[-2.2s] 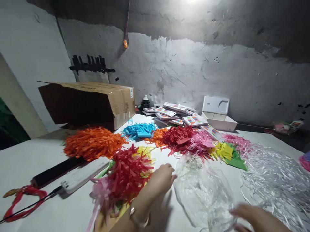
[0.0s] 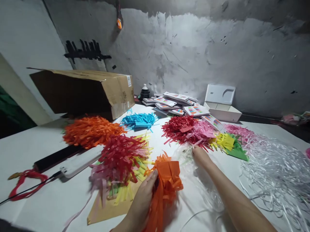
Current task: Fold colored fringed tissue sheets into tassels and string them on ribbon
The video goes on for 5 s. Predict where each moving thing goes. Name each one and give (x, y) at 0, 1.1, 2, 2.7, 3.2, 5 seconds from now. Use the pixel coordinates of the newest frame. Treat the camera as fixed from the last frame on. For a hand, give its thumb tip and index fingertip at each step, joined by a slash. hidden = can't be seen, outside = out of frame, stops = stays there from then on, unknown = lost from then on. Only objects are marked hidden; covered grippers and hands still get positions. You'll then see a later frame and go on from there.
stack of orange fringed tissue sheets: (164, 184) (167, 206) (168, 214) (176, 227) (178, 224) (163, 127)
left hand: (161, 169)/(165, 169) (170, 194)/(177, 192) (171, 195)/(175, 212) (166, 207)/(179, 195) (169, 199)/(175, 204) (208, 187)/(211, 166)
right hand: (187, 153)/(189, 148) (179, 198)/(175, 195) (177, 202)/(180, 212) (184, 196)/(180, 202) (187, 194)/(184, 200) (219, 186)/(213, 181)

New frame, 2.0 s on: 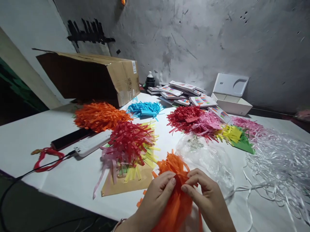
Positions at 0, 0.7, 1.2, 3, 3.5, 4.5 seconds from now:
stack of orange fringed tissue sheets: (174, 193) (180, 204) (180, 200) (168, 115) stops
orange fringed tissue tassel: hidden hidden hidden (211, 171) (221, 206) (220, 221)
left hand: (178, 177)/(181, 192) (172, 187)/(185, 178) (175, 181)/(182, 186) (213, 173)/(218, 155) (230, 192)/(222, 171) (217, 177)/(222, 210)
right hand: (184, 184)/(186, 193) (190, 179)/(186, 184) (193, 178)/(190, 183) (225, 174)/(219, 168) (243, 205)/(235, 189) (245, 216)/(241, 204)

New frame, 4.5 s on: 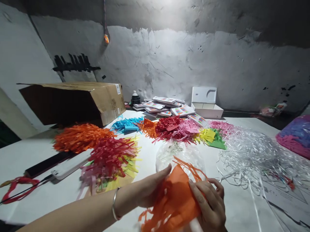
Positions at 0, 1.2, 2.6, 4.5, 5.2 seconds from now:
orange fringed tissue tassel: (175, 201) (167, 201) (169, 202) (163, 208) (167, 214)
left hand: (172, 167)/(181, 195) outside/(172, 205) (159, 214)/(163, 222) (154, 213)/(163, 219) (159, 200)/(156, 207)
right hand: (197, 195)/(190, 184) outside/(168, 216) (179, 215)/(176, 214) (177, 217)/(168, 222) (180, 205)/(177, 196)

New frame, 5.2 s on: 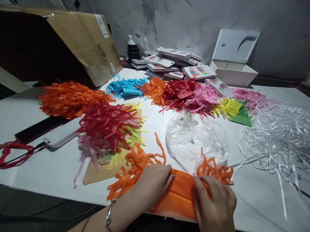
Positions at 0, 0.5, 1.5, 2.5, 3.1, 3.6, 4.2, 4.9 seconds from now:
orange fringed tissue tassel: (180, 192) (178, 191) (174, 194) (176, 196) (176, 191) (174, 194) (177, 191) (178, 191)
left hand: (170, 174)/(166, 180) (171, 180)/(175, 176) (163, 189)/(168, 194) (170, 183)/(174, 189) (162, 184)/(163, 189) unknown
right hand: (197, 189)/(192, 177) (188, 194)/(182, 194) (190, 201)/(180, 192) (184, 192)/(177, 191) (193, 186)/(191, 192) (182, 191)/(178, 192) (196, 196)/(189, 195) (188, 193)/(180, 192)

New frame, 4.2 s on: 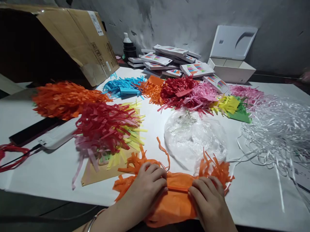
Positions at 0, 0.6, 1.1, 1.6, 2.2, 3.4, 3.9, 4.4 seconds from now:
orange fringed tissue tassel: (177, 189) (178, 189) (196, 168) (206, 175) (198, 195) (194, 192) (198, 203) (196, 172)
left hand: (167, 183)/(167, 190) (174, 182)/(171, 187) (174, 199)/(181, 178) (175, 182)/(183, 183) (207, 212)/(195, 198) (196, 219)/(193, 223) (198, 181)/(197, 189) (188, 150)/(193, 155)
right hand: (196, 194)/(189, 193) (187, 191)/(180, 190) (224, 171)/(219, 169) (236, 207)/(218, 194) (213, 197)/(204, 195) (207, 190)/(204, 183) unknown

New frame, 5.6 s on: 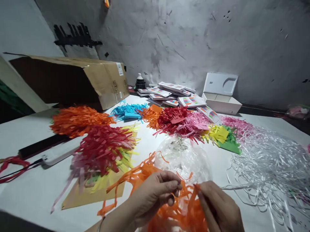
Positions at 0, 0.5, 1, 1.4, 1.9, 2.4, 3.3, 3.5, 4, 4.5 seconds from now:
orange fringed tissue tassel: (186, 206) (165, 223) outside outside outside (149, 193) (104, 126) stops
orange fringed tissue sheet: (144, 177) (144, 177) (144, 177) (144, 177) (144, 177) (147, 213) (165, 204) (161, 203) (153, 207) (156, 212)
left hand: (182, 184)/(179, 184) (154, 221)/(157, 211) outside/(145, 226) outside (142, 231)/outside (107, 171)/(111, 175) (145, 219)/(150, 224) outside (110, 192)/(128, 179) (144, 225)/(158, 214)
right hand: (199, 192)/(192, 192) (163, 222)/outside outside outside unknown

